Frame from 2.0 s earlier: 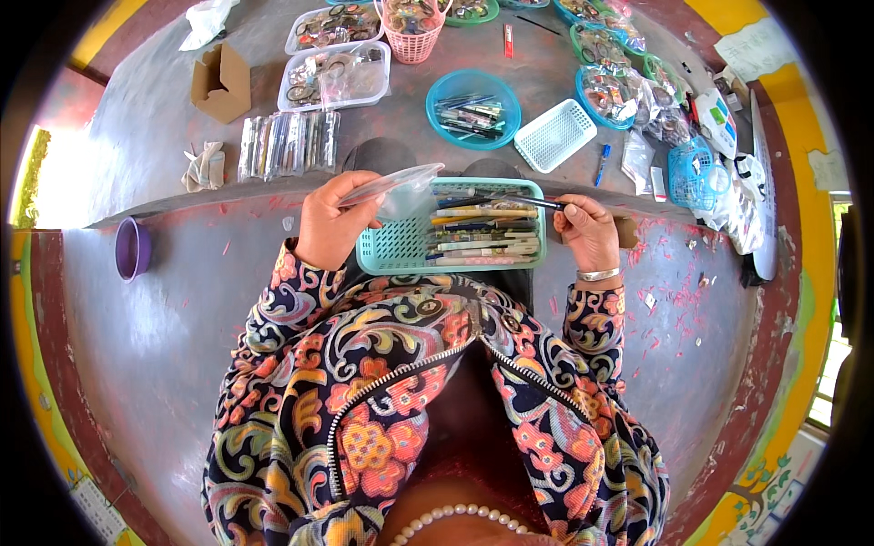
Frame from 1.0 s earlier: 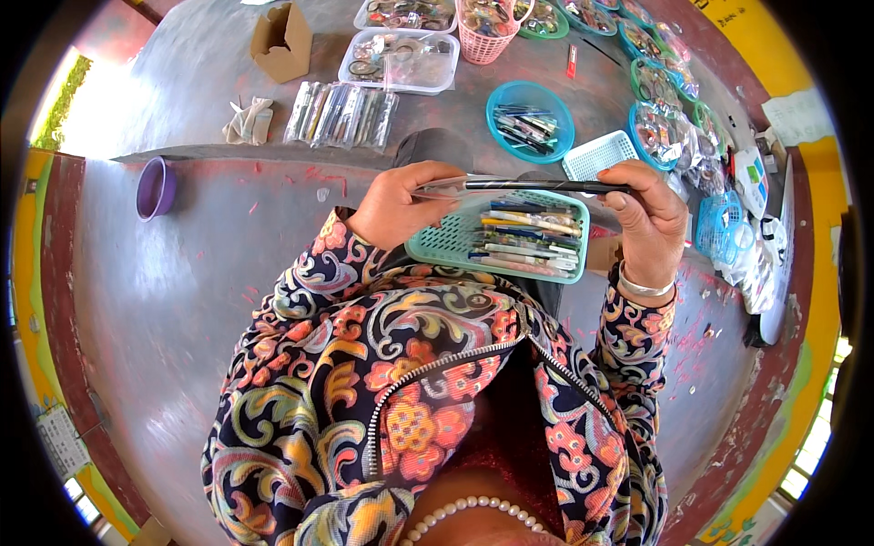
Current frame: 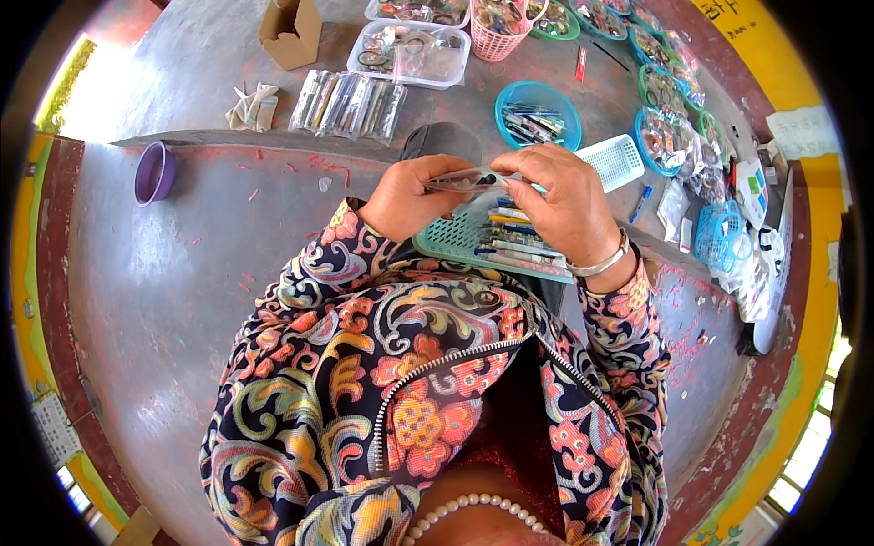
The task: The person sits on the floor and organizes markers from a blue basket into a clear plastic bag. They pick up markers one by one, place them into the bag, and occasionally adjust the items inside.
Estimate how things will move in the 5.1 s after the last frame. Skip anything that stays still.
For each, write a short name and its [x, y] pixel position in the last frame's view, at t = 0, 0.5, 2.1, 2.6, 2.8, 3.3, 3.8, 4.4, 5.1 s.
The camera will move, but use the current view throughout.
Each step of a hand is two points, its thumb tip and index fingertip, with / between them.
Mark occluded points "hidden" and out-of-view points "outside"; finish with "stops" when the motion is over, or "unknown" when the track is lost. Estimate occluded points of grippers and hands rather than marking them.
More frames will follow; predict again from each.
cream white pen: hidden hidden [547, 217] [597, 218] [596, 202] [577, 194] [549, 184] [535, 174] [477, 180]
left hand: [461, 196]/[471, 173] [463, 195]/[471, 172] [464, 191]/[470, 177] [469, 203]/[481, 162] [466, 202]/[480, 158] [463, 211]/[483, 155] [462, 207]/[481, 145] [464, 206]/[481, 139] [466, 201]/[478, 135]
right hand: [509, 186]/[503, 167] [505, 195]/[494, 175] [589, 237]/[590, 230] [650, 227]/[647, 211] [643, 227]/[647, 209] [645, 217]/[650, 195] [629, 200]/[629, 176] [612, 186]/[603, 166] [510, 190]/[498, 166]

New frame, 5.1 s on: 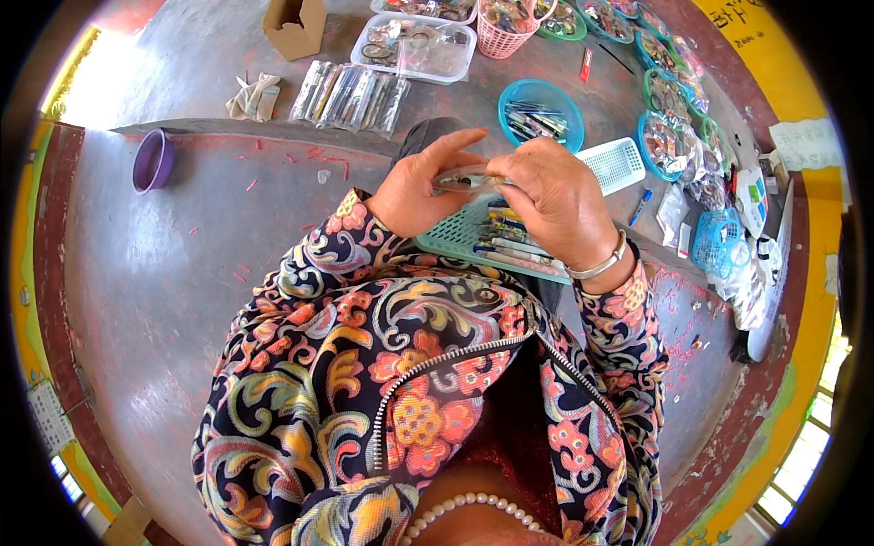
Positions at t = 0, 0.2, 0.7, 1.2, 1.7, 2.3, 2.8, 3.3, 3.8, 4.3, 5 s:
blue and silver pen: hidden hidden hidden hidden hidden hidden [548, 237] [588, 239] [585, 229] [576, 192] [563, 186]
left hand: [466, 199]/[480, 133] [464, 197]/[478, 133] [454, 183]/[467, 127] [455, 196]/[468, 138] [469, 191]/[478, 168] [466, 190]/[475, 176] [463, 191]/[473, 172] [463, 195]/[475, 169] stops
right hand: [511, 190]/[499, 166] [524, 184]/[523, 143] [510, 173]/[509, 165] [509, 178]/[504, 175] [517, 179]/[511, 175] [585, 225]/[581, 215] [578, 248]/[579, 237] [626, 252]/[629, 232] [623, 249]/[632, 228] [644, 217]/[640, 195] [614, 194]/[618, 172]

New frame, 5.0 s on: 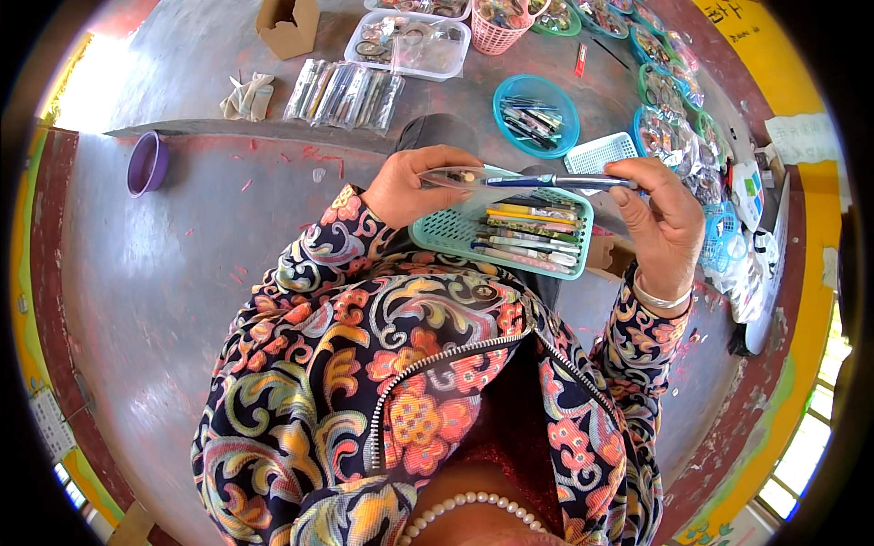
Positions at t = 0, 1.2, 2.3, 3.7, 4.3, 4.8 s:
white pen with clip: hidden hidden [514, 249] [562, 240] [628, 199] [565, 174]
left hand: [463, 195]/[476, 166] [459, 173]/[466, 167] [461, 166]/[469, 162] [460, 181]/[468, 165] [459, 198]/[478, 167] [463, 198]/[480, 168]
right hand: [612, 189]/[616, 167] [568, 241]/[562, 229] [535, 258]/[538, 242] [565, 239]/[563, 216] [622, 201]/[680, 168] [553, 181]/[575, 154]

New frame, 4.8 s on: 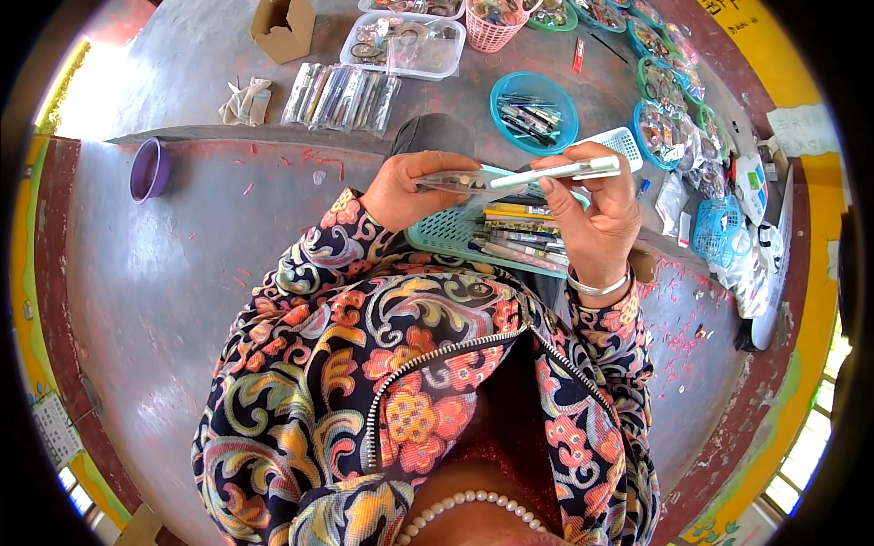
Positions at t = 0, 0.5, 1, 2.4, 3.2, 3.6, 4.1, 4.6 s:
clear plastic zip bag: [468, 187] [469, 180] [471, 180] [468, 175] [472, 183] [490, 191] [486, 189] [481, 180]
white pen with clip: [557, 172] [523, 167] [496, 167] [456, 167] hidden hidden hidden hidden
left hand: [458, 199]/[475, 169] [462, 192]/[472, 168] [460, 192]/[471, 167] [456, 197]/[464, 158] [453, 207]/[468, 153] [460, 205]/[475, 191] [456, 188]/[468, 180] [449, 178]/[458, 170]
right hand: [545, 179]/[566, 152] [508, 183]/[518, 162] [505, 177]/[513, 152] [513, 169]/[507, 167] [503, 196]/[507, 192] [514, 200]/[513, 192] [567, 218]/[564, 205] [570, 228]/[570, 215]

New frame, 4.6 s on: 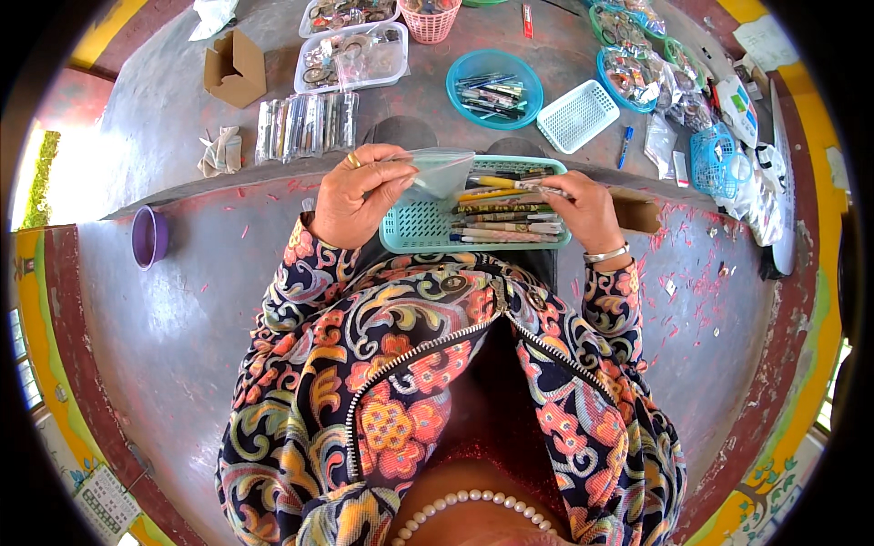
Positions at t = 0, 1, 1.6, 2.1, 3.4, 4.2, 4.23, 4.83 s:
clear plastic zip bag: [437, 173] [444, 176] [444, 176] [441, 177] [441, 178] [456, 179] [455, 179] [443, 177]
patterned pen with yellow grip: [519, 186] [555, 164] [539, 176] [539, 175] [614, 171] [610, 174] [606, 173] [488, 173]
left hand: [405, 180]/[411, 170] [412, 185]/[415, 173] [406, 184]/[412, 172] [405, 185]/[412, 172] [408, 186]/[413, 177] [416, 193]/[426, 182] stops
right hand: [551, 197]/[548, 183] [595, 176]/[582, 169] [569, 186]/[576, 169] [569, 185]/[572, 166] [685, 220]/[651, 173] [679, 201]/[654, 172] [677, 200]/[651, 169] [519, 179]/[517, 149]

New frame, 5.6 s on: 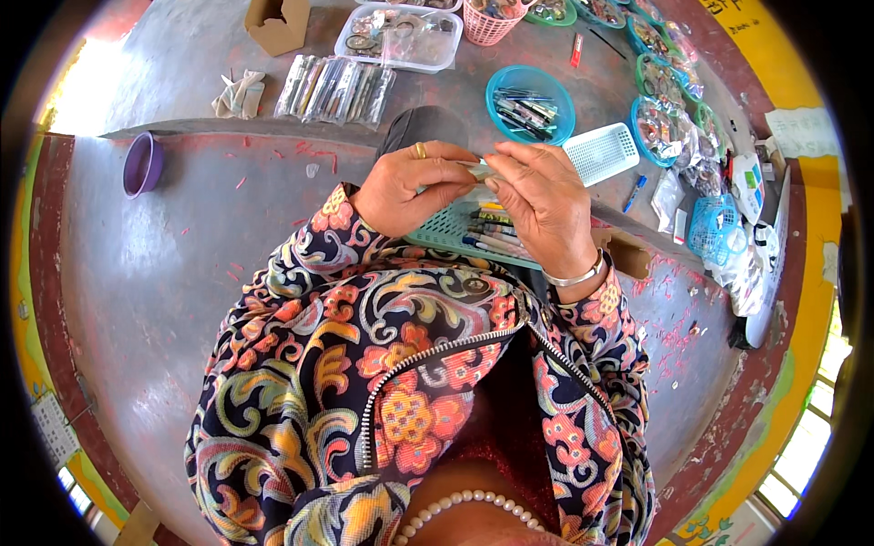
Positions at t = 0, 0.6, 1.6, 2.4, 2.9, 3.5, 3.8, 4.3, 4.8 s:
clear plastic zip bag: [481, 173] [463, 170] [473, 182] [469, 179] [469, 177] [468, 177] [476, 179] [483, 184] [485, 180]
black marker with clip: hidden hidden hidden [518, 208] [577, 190] [586, 197] [582, 206] [576, 183] [501, 169]
left hand: [459, 189]/[469, 180] [428, 164]/[437, 158] [443, 180]/[455, 172] [442, 169]/[450, 164] [441, 169]/[450, 163] [443, 171]/[451, 164] [446, 177]/[457, 170] [454, 188]/[467, 181] [457, 188]/[469, 179]
right hand: [499, 183]/[498, 156] [549, 183]/[543, 169] [536, 171]/[526, 159] [550, 215]/[548, 202] [592, 207]/[581, 194] [596, 210]/[586, 190] [613, 207]/[615, 184] [622, 193]/[651, 166] [514, 182]/[512, 157]

